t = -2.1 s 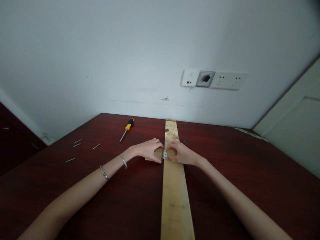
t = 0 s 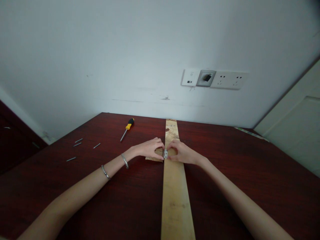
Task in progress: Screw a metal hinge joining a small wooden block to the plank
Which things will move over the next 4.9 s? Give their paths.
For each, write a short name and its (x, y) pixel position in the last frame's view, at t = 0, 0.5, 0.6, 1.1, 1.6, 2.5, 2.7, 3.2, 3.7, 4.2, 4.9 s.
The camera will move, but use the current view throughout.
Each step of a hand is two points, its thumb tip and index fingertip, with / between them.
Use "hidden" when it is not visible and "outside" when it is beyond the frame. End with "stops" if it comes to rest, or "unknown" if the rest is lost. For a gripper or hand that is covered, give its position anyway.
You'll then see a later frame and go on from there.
silver screw: (97, 145) (97, 145) (97, 145) (97, 145) (96, 146) (95, 148) (96, 147) (127, 116) (165, 129) (167, 135) (169, 138)
left hand: (163, 160)/(164, 151) (163, 161)/(164, 151) (163, 161)/(164, 151) (161, 154)/(162, 144) (133, 123)/(133, 123) (94, 149)/(94, 149) (94, 148)/(94, 149) (127, 118)/(128, 120) (164, 131)/(164, 132) (167, 137)/(166, 138) (167, 139)/(167, 139)
right hand: (170, 158)/(167, 151) (170, 158)/(167, 151) (169, 158)/(167, 151) (169, 156)/(167, 150) (170, 147)/(167, 146) (162, 149)/(160, 147) (164, 149)/(162, 147) (168, 143)/(165, 141) (174, 134)/(169, 132) (170, 136)/(167, 135) (169, 139)/(169, 140)

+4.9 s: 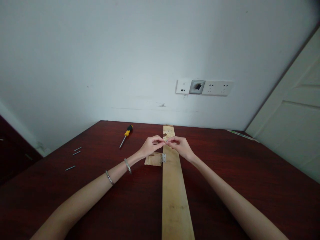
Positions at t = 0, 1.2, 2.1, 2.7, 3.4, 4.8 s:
silver screw: (166, 142) (165, 155) stops
silver screw: (70, 168) (70, 168) (70, 168) (70, 168) (71, 169) (165, 135)
left hand: (165, 143)/(165, 144) (157, 137)/(159, 138) (156, 136)/(158, 138) (99, 146)/(101, 146) (65, 172)/(67, 172) (165, 138)/(165, 138)
right hand: (166, 143)/(167, 144) (165, 154)/(165, 154) (165, 156)/(165, 153) (166, 155)/(166, 153) (166, 154)/(166, 154) (172, 137)/(170, 136)

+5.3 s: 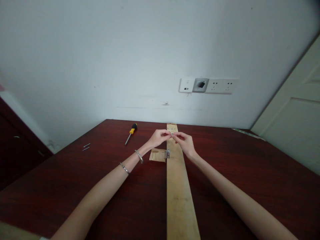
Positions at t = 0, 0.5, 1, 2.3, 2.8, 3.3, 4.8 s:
silver screw: (171, 135) (170, 146) (170, 155) stops
silver screw: (86, 149) (86, 149) (86, 149) (86, 149) (86, 149) (87, 149) (167, 132)
left hand: (172, 137)/(172, 137) (161, 132)/(162, 133) (154, 129)/(154, 132) (132, 128)/(133, 126) (86, 146)/(84, 146) (83, 152)/(82, 152) (168, 137)/(167, 136)
right hand: (172, 135)/(172, 136) (171, 145)/(171, 146) (169, 154)/(169, 155) (173, 155)/(175, 157) (173, 155)/(175, 159) (173, 155)/(175, 159) (169, 133)/(167, 134)

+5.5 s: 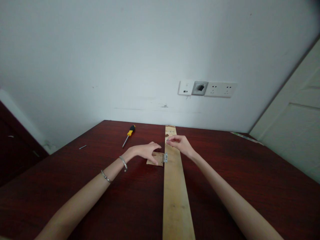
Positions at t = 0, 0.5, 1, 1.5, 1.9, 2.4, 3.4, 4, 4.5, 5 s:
silver screw: (166, 143) (166, 146) (165, 149) (164, 151) (163, 152) (163, 154) stops
left hand: (156, 165)/(162, 149) (158, 169)/(161, 154) (157, 168)/(161, 154) (157, 167)/(161, 153) (158, 167)/(160, 154) (158, 168)/(160, 154) (158, 167)/(160, 154) (158, 167)/(162, 154) (158, 167)/(162, 153) (121, 134)/(120, 134)
right hand: (167, 142)/(168, 142) (166, 146)/(167, 146) (165, 148)/(165, 148) (164, 150)/(164, 150) (163, 151)/(163, 151) (163, 152)/(162, 153) (163, 154)/(162, 154) (168, 143)/(166, 145) stops

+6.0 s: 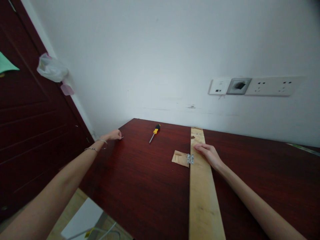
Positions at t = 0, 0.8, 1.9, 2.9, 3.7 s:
silver screw: (122, 137) (186, 126) (196, 140) (189, 155) (188, 157)
left hand: (122, 138)/(120, 138) (185, 130)/(184, 130) (187, 154)/(190, 145) (185, 165)/(185, 154) (185, 165)/(185, 153)
right hand: (195, 146)/(193, 148) (199, 136)/(197, 132) (194, 140)/(195, 141) (187, 158)/(188, 157) (187, 159)/(187, 159)

